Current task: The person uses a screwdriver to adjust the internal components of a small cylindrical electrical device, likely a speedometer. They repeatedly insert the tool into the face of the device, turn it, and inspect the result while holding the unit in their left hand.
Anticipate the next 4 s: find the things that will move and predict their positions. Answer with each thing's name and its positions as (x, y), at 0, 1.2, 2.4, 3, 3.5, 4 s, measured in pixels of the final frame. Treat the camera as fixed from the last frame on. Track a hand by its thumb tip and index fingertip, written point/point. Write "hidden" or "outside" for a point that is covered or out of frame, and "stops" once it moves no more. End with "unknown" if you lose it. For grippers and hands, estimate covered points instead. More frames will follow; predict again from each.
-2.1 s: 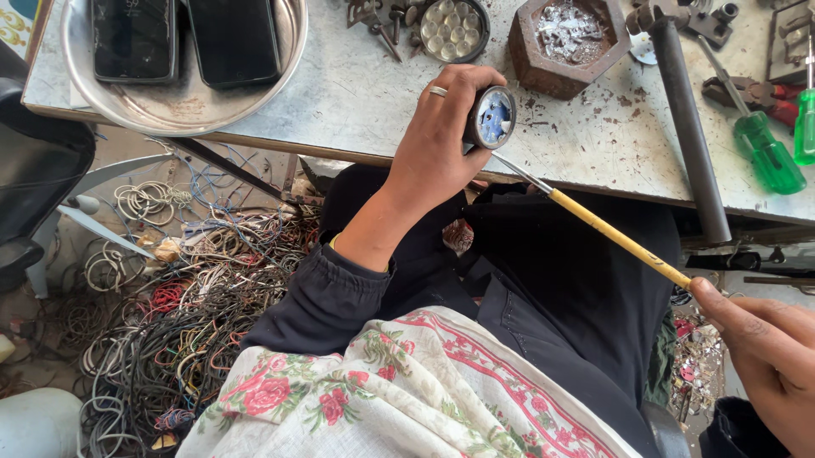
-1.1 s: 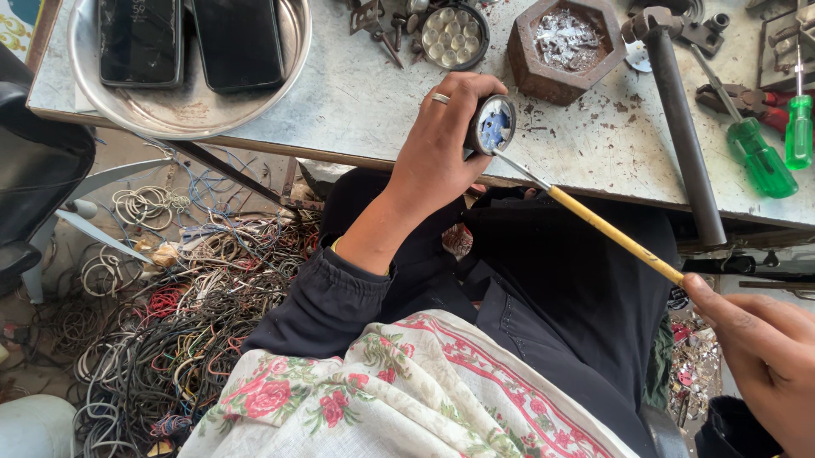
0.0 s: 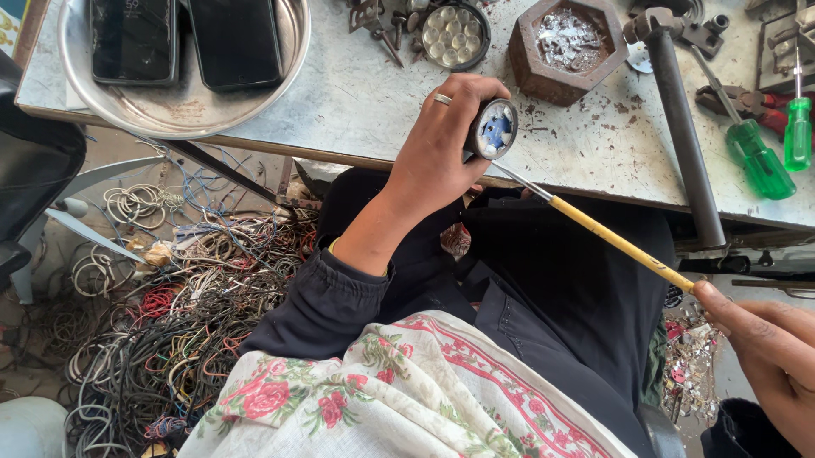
round speedometer with blue dial: (494, 129) (493, 126) (480, 122) (470, 106) (476, 116) (463, 98)
long screwdriver with yellow shaft and green handle: (637, 252) (638, 250) (629, 257) (606, 256) (633, 250) (597, 261)
metal bezel ring: (497, 129) (496, 126) (482, 122) (472, 106) (478, 116) (465, 97)
left hand: (496, 154)/(503, 94) (497, 149)/(501, 92) (485, 139)/(486, 91) (483, 126)/(473, 75) (477, 132)/(479, 86) (477, 123)/(460, 69)
right hand: (725, 331)/(696, 284) (726, 331)/(697, 282) (724, 346)/(682, 284) (673, 341)/(644, 281) (722, 341)/(678, 274) (648, 334)/(623, 278)

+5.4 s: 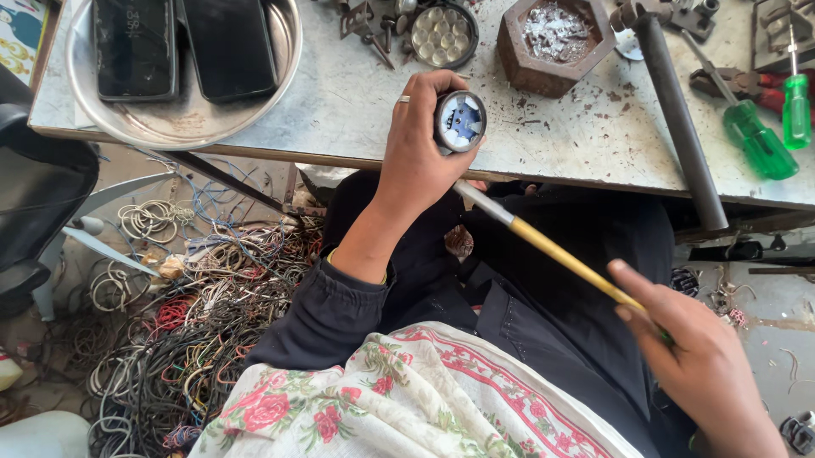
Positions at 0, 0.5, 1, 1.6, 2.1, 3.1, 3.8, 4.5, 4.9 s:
round speedometer with blue dial: (460, 121) (463, 128) (463, 131) (467, 134) (469, 130) (462, 118) (445, 96) (395, 86) (417, 96)
long screwdriver with yellow shaft and green handle: (595, 279) (588, 251) (594, 244) (604, 242) (606, 237) (536, 204) (601, 184) (465, 117) (465, 70)
metal bezel ring: (461, 121) (464, 128) (464, 131) (469, 134) (470, 130) (463, 118) (446, 94) (395, 86) (417, 96)
left hand: (487, 139)/(459, 89) (482, 139)/(461, 95) (481, 141)/(461, 97) (482, 145)/(465, 101) (480, 137)/(466, 96) (483, 129)/(453, 88) (490, 115)/(442, 67) (445, 99)/(395, 56) (462, 114)/(416, 70)
right hand: (629, 316)/(628, 271) (627, 301)/(606, 256) (634, 299)/(611, 251) (662, 301)/(629, 248) (685, 308)/(639, 242) (592, 262)/(566, 203) (642, 244)/(633, 191) (485, 125)/(471, 106) (476, 77)/(467, 71)

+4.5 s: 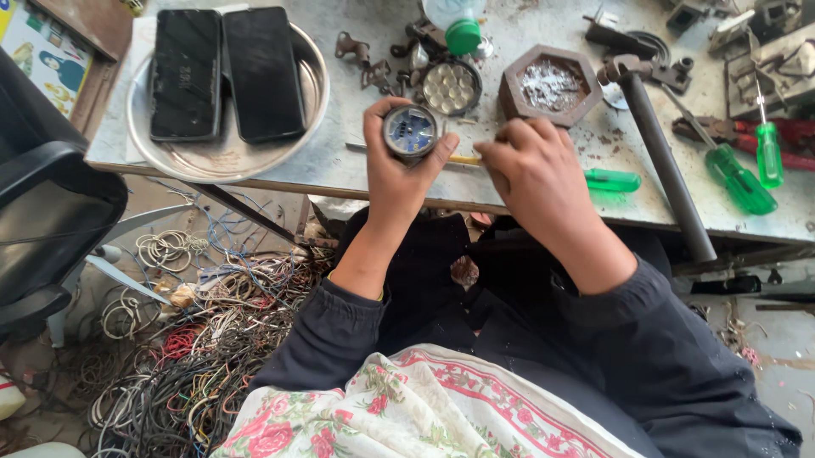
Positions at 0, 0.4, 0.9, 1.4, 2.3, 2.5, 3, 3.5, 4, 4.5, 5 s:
round speedometer with blue dial: (411, 131) (431, 140) stops
long screwdriver with yellow shaft and green handle: (478, 162) (501, 143) stops
metal bezel ring: (411, 131) (431, 140) stops
round black LED lamp: (450, 87) (447, 90) (414, 85) stops
left hand: (456, 143)/(411, 106) (471, 156)/(430, 117) stops
right hand: (492, 165)/(479, 148) (483, 123)/(474, 118) (528, 85)/(509, 89) (469, 123)/(471, 123) (521, 125)/(522, 135) (517, 130)/(515, 134) (535, 104)/(525, 106) (508, 117)/(514, 125) (552, 85)/(545, 93) (507, 128)/(510, 133) (580, 168)/(567, 153)

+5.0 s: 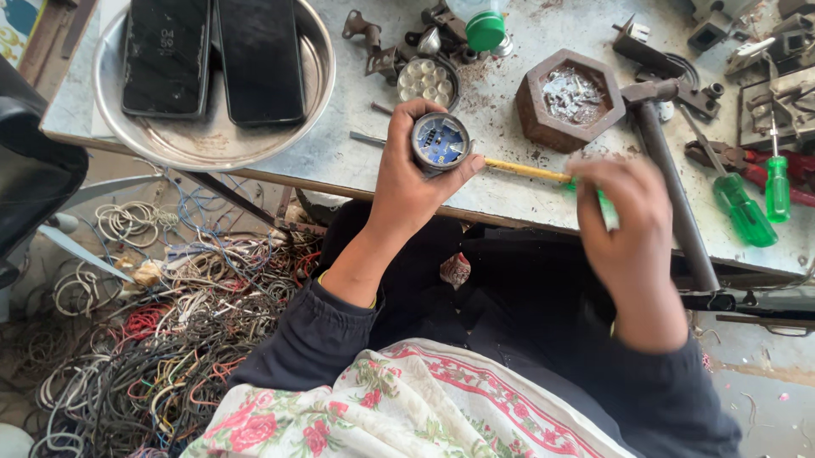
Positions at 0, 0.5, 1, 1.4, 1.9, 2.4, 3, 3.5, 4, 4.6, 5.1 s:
round speedometer with blue dial: (441, 141) (437, 142) (437, 142) (439, 145) (439, 141) (439, 142) (441, 142) (439, 143) (415, 149) (412, 265) (440, 234)
metal bezel ring: (441, 141) (437, 142) (437, 142) (439, 145) (439, 141) (439, 142) (441, 142) (439, 143) (415, 149) (412, 265) (440, 234)
short metal pin: (382, 108) (382, 108) (382, 108) (382, 108) (382, 108) (382, 108) (382, 108) (419, 126) (454, 143) (439, 280) hidden
left hand: (482, 163)/(442, 115) (481, 163)/(441, 118) (480, 164)/(439, 116) (482, 164)/(441, 117) (480, 162)/(440, 118) (480, 163)/(439, 117) (484, 165)/(443, 119) (483, 164)/(442, 116) (462, 161)/(415, 118) (440, 297)/(426, 243) (467, 260)/(439, 206)
right hand: (588, 187)/(578, 170) (552, 222)/(558, 215) (623, 163)/(608, 152) (607, 145)/(614, 139) (577, 205)/(570, 192) (543, 191)/(522, 151) (551, 211)/(538, 186) (504, 215)/(499, 195) (469, 207)/(452, 165) (536, 249)/(540, 190) (493, 235)/(485, 169)

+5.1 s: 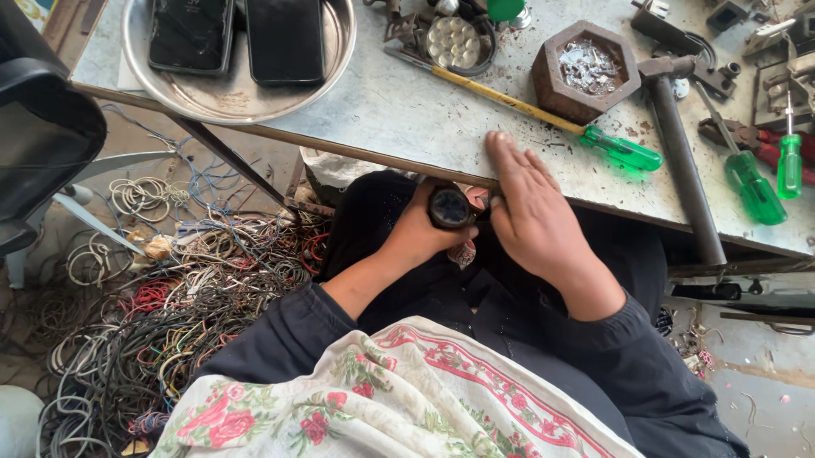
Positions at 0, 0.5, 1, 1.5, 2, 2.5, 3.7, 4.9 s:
round speedometer with blue dial: (448, 207) (439, 198) (507, 173) (529, 90) (551, 9) (552, 16) (541, 25) (545, 19)
metal bezel ring: (448, 207) (439, 198) (508, 173) (530, 91) (552, 10) (553, 16) outside (571, 65)
left hand: (473, 234)/(448, 180) (466, 221)/(441, 165) (520, 216)/(523, 147) (555, 38)/(605, 23) (562, 36)/outside (559, 63)/outside (553, 61)/outside (565, 64)/outside
right hand: (501, 203)/(496, 135) (499, 196)/(484, 130) (626, 151)/(632, 116) (619, 160)/(624, 129) (609, 25)/outside (561, 56)/(573, 29) outside (606, 40)/(587, 4)

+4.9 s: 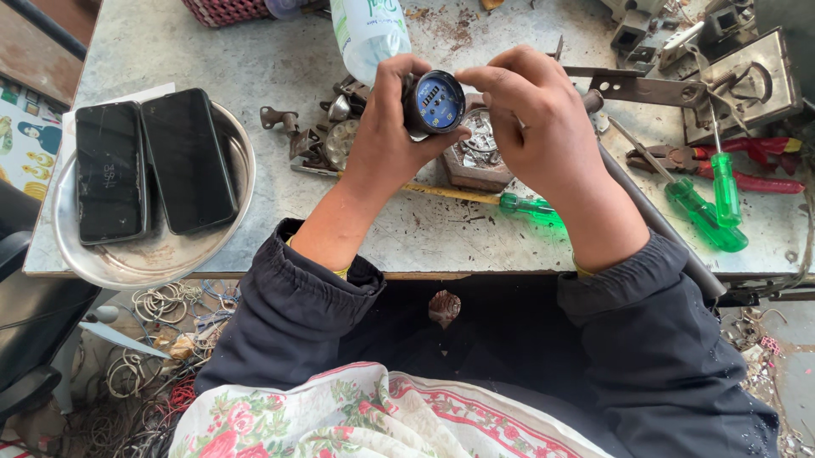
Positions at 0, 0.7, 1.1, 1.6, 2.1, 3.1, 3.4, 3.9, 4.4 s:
round speedometer with blue dial: (437, 102) (443, 109) (446, 112) (452, 119) (451, 113) (457, 112) (447, 116) (451, 124) (456, 109)
left hand: (473, 135)/(427, 71) (427, 115)/(471, 76) (427, 113)/(448, 74) (472, 152)/(443, 87) (477, 154)/(441, 72) (470, 148)/(448, 77) (469, 150)/(447, 80) (471, 150)/(453, 89) (479, 158)/(456, 76)
right hand: (501, 108)/(466, 85) (499, 124)/(490, 59) (523, 96)/(500, 30) (470, 101)/(466, 84) (469, 104)/(464, 79) (438, 156)/(459, 77) (435, 167)/(442, 79) (430, 176)/(446, 90) (444, 137)/(451, 63)

